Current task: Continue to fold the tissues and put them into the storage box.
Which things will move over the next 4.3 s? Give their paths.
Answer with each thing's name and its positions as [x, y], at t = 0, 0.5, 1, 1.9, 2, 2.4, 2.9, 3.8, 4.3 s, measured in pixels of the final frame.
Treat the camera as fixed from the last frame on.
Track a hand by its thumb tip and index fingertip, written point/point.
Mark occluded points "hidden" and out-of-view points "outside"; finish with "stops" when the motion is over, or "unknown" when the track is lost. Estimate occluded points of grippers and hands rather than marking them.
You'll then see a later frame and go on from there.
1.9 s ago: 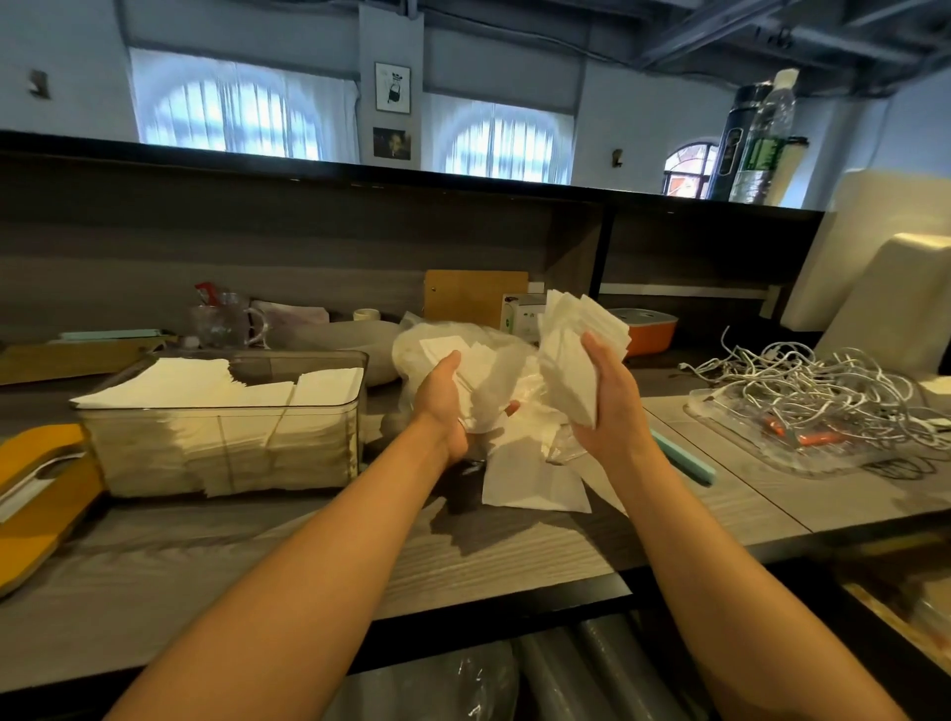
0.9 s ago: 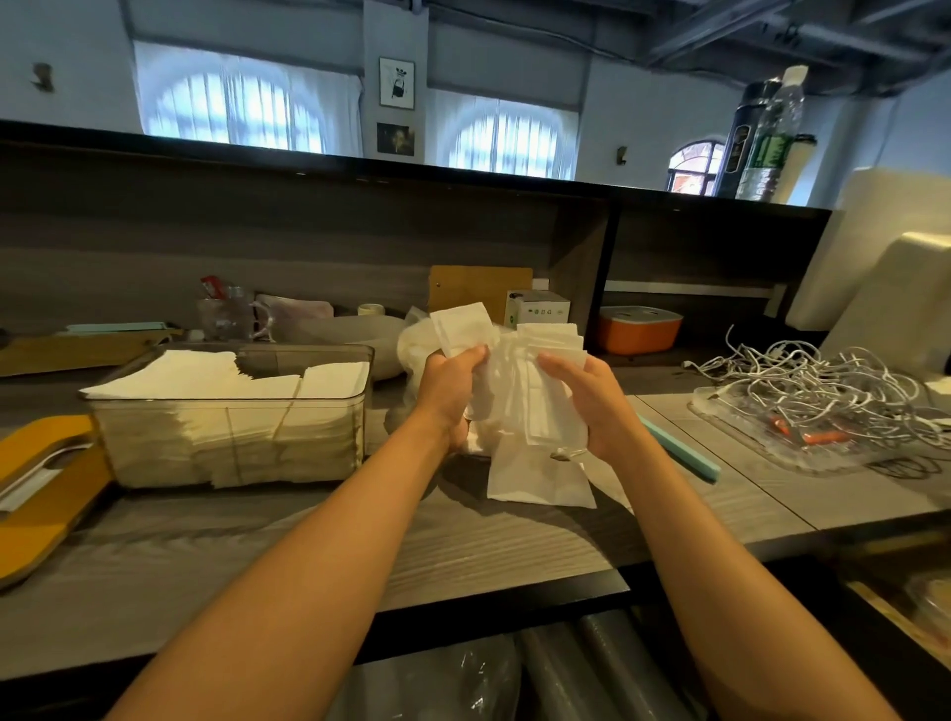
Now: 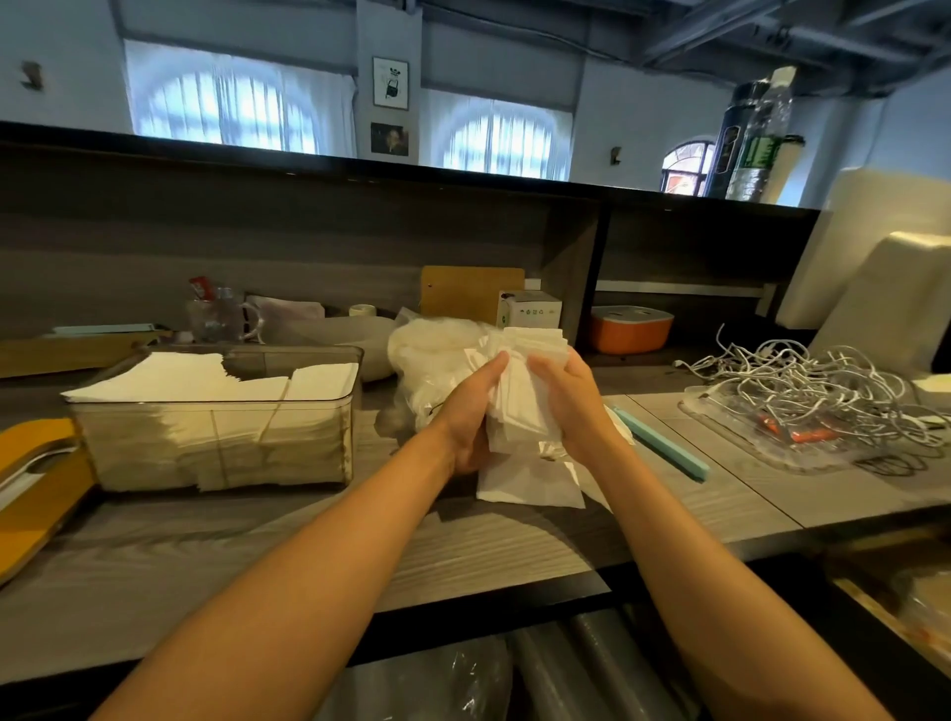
stack of folded white tissues: [520, 389] [517, 399] [505, 399] [561, 438] [552, 433] [531, 418] [538, 412] [540, 419] [551, 433]
single white tissue: [530, 480] [530, 480] [525, 478] [569, 423] hidden hidden hidden hidden hidden
single white tissue: hidden hidden [614, 419] [599, 424] [597, 424] [592, 426] [586, 348] [623, 354] [559, 409]
left hand: [504, 353]/[539, 373] [520, 383]/[534, 389] [501, 379]/[521, 387] [576, 395]/[582, 406] [565, 420]/[566, 412] [536, 406]/[535, 402] [510, 356]/[540, 387] [539, 396]/[544, 402] [560, 383]/[575, 399]
right hand: [529, 358]/[533, 342] [554, 348]/[530, 362] [545, 477]/[548, 464] [571, 396]/[578, 358] [582, 397]/[592, 364] [596, 443]/[598, 442] [615, 348]/[612, 334] [610, 370]/[612, 364] [566, 389]/[558, 396]

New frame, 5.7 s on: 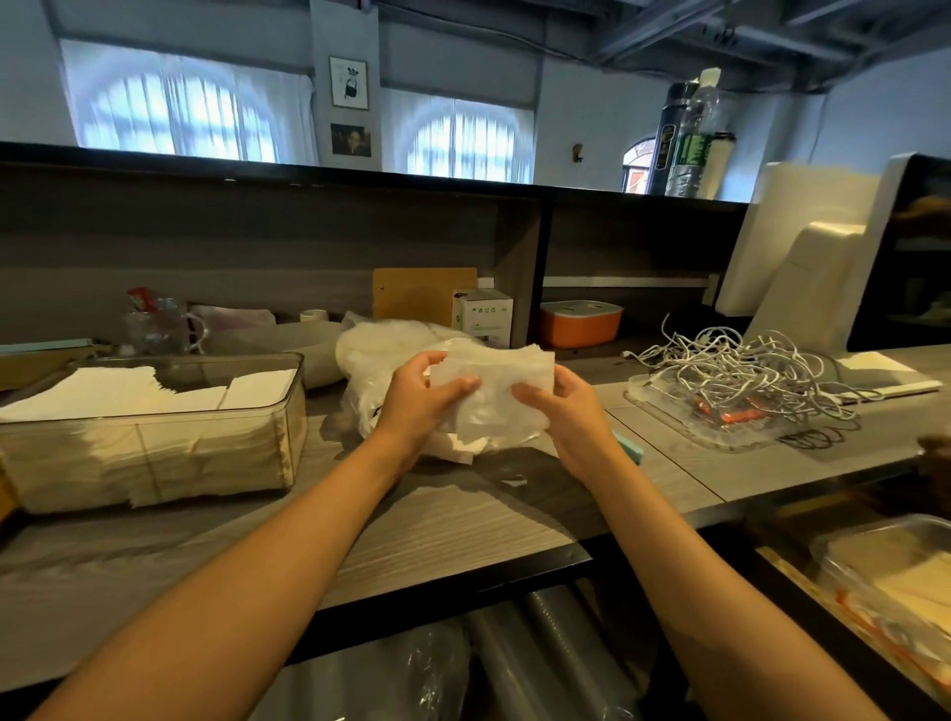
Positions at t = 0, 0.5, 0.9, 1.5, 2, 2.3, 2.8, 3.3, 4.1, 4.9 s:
stack of folded white tissues: [490, 398] [526, 427] [537, 435] [536, 442] [544, 445] [547, 448] [557, 454] [528, 434] [523, 436] [551, 438]
left hand: [477, 376]/[453, 353] [501, 381]/[487, 363] [504, 380]/[512, 396] [498, 387]/[505, 387] [542, 389]/[533, 386] [571, 431]/[544, 387] [584, 416]/[569, 398] [510, 385]/[511, 384] [477, 394]/[487, 381] [545, 388]/[552, 404]
right hand: [511, 389]/[519, 366] [546, 372]/[555, 370] [559, 378]/[560, 393] [560, 389]/[552, 395] [572, 393]/[559, 404] [577, 383]/[561, 413] [621, 378]/[604, 399] [553, 378]/[554, 375] [543, 386]/[538, 398] [591, 374]/[597, 389]

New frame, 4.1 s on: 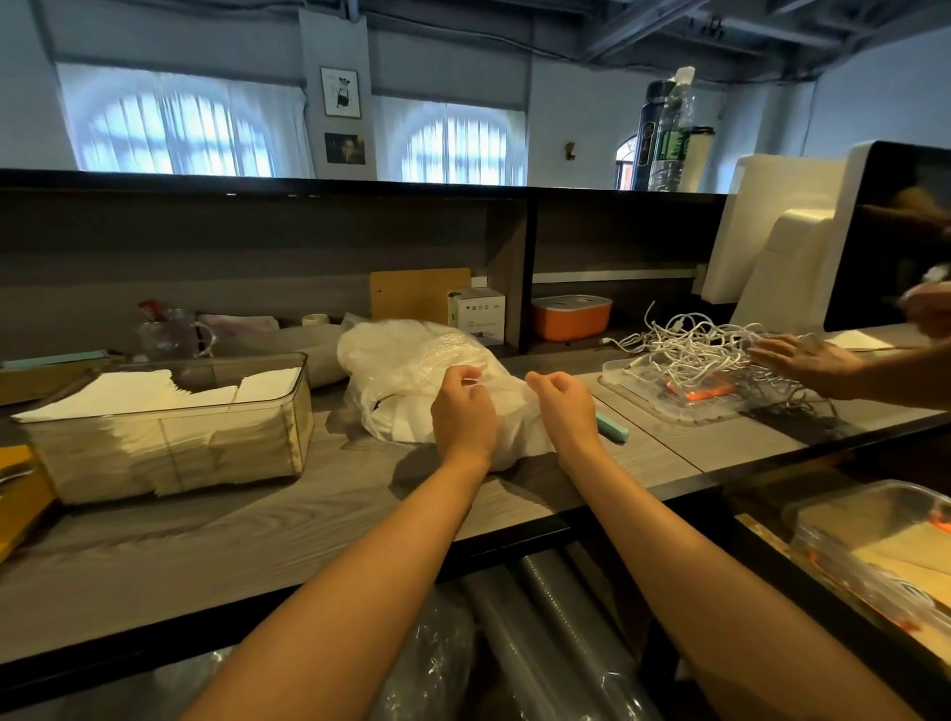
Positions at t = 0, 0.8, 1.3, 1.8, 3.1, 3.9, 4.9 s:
stack of folded white tissues: [514, 421] [540, 421] [509, 387] [520, 399] [510, 417] [507, 425] [497, 403]
left hand: [469, 383]/[478, 371] [531, 373]/[539, 389] [484, 381]/[482, 367] [524, 374]/[517, 374] [470, 365]/[478, 372] [461, 374]/[472, 378] [474, 370]/[475, 418]
right hand: [531, 374]/[528, 386] [575, 360]/[582, 375] [528, 383]/[530, 365] [532, 361]/[513, 374] [529, 368]/[524, 372] [523, 376]/[510, 367] [512, 393]/[511, 384]

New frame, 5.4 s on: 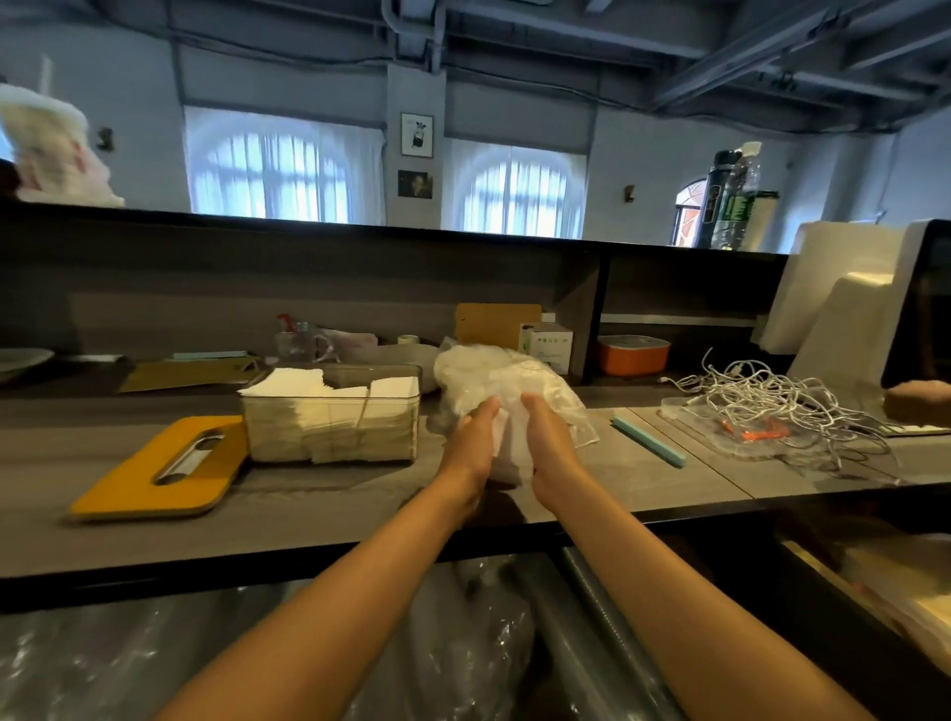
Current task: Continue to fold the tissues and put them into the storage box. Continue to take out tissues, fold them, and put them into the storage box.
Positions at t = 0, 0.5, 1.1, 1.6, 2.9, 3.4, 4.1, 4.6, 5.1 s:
stack of folded white tissues: [511, 428] [389, 371] [337, 373] [342, 384] stops
left hand: [495, 398]/[508, 413] [359, 351]/[368, 359] [296, 323]/[302, 353] [296, 317]/[296, 349] [519, 394]/[522, 402] [499, 374]/[502, 364] [473, 363]/[489, 369] [475, 358]/[488, 381] [479, 359]/[495, 380]
right hand: [526, 398]/[510, 404] [387, 359]/[392, 370] [335, 366]/[356, 374] [344, 330]/[353, 347] [551, 394]/[546, 401] [531, 374]/[527, 366] [491, 413]/[500, 393] [489, 425]/[491, 405] [512, 383]/[521, 383]

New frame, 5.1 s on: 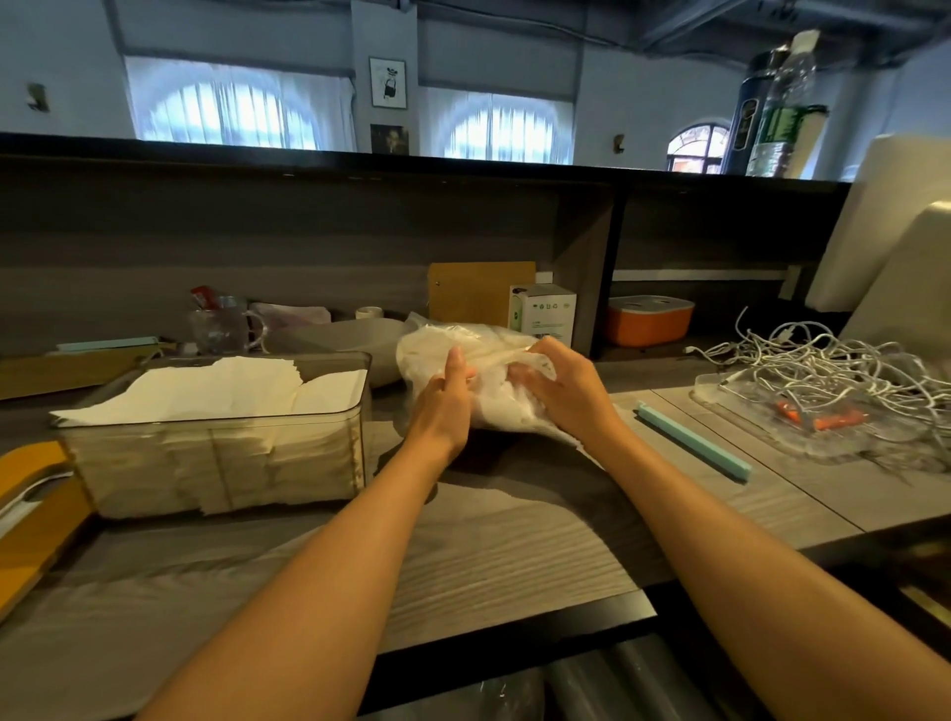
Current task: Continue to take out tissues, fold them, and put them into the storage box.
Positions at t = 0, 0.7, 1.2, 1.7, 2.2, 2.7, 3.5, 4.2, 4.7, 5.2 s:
translucent plastic bag of tissues: [483, 378] [496, 387] [496, 404] stops
loose bunch of white tissues: [520, 384] [566, 368] [608, 320] [545, 376] [511, 385] [472, 364] [504, 388] [489, 355] [471, 362] [483, 360]
left hand: [453, 339]/[480, 366] [455, 325]/[481, 367] [479, 323]/[523, 350] [487, 331]/[525, 352] [549, 345]/[518, 377] [492, 351]/[468, 355] [511, 367]/[521, 378] [477, 369]/[470, 365] [494, 375]/[475, 363] [480, 370]/[465, 371]
right hand: [503, 371]/[515, 371] [606, 321]/[592, 327] [618, 324]/[608, 321] [553, 353]/[553, 362] [537, 341]/[523, 362] [552, 309]/[542, 303] [535, 339]/[536, 376] [570, 324]/[574, 318] [513, 354]/[527, 355] [544, 344]/[545, 348]

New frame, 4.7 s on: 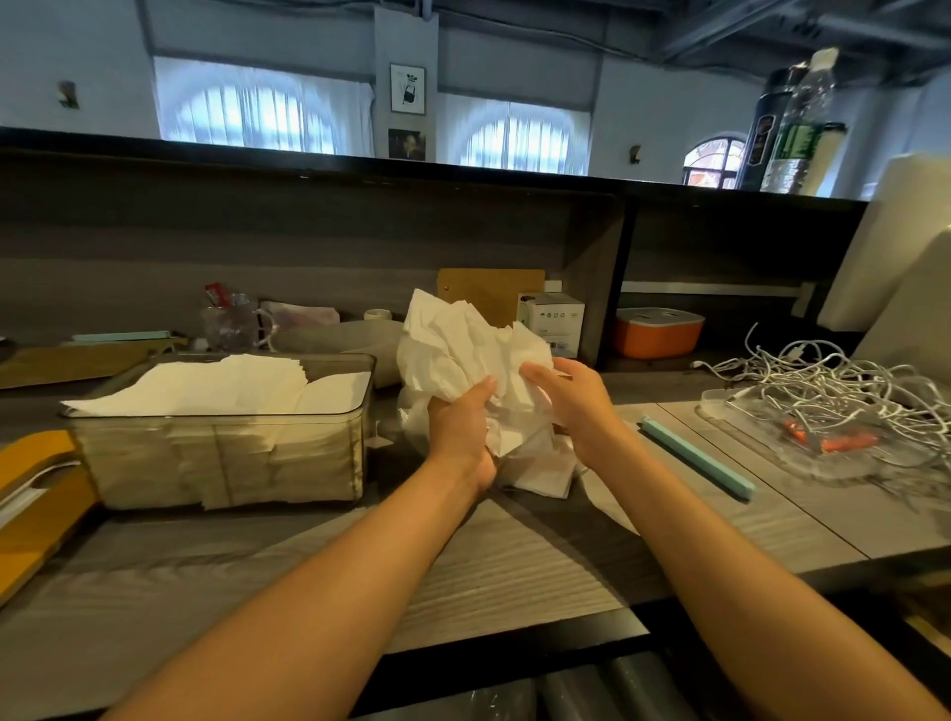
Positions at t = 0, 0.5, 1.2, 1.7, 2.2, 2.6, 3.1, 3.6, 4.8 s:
loose bunch of white tissues: [475, 369] [488, 367] [508, 394] [479, 369] [476, 361] [506, 384] [495, 389] [519, 399] [497, 394]
left hand: [497, 382]/[479, 369] [484, 377]/[470, 377] [522, 387]/[515, 394] [480, 363]/[486, 359] [474, 362]/[475, 347] [499, 381]/[506, 369] [488, 381]/[490, 391] [495, 372]/[518, 385] [487, 369]/[480, 371]
right hand: [517, 362]/[532, 363] [549, 353]/[550, 357] [527, 371]/[512, 375] [586, 323]/[557, 351] [574, 341]/[531, 400] [567, 333]/[558, 342] [635, 306]/[614, 300] [576, 314]/[559, 327] [516, 370]/[511, 365]

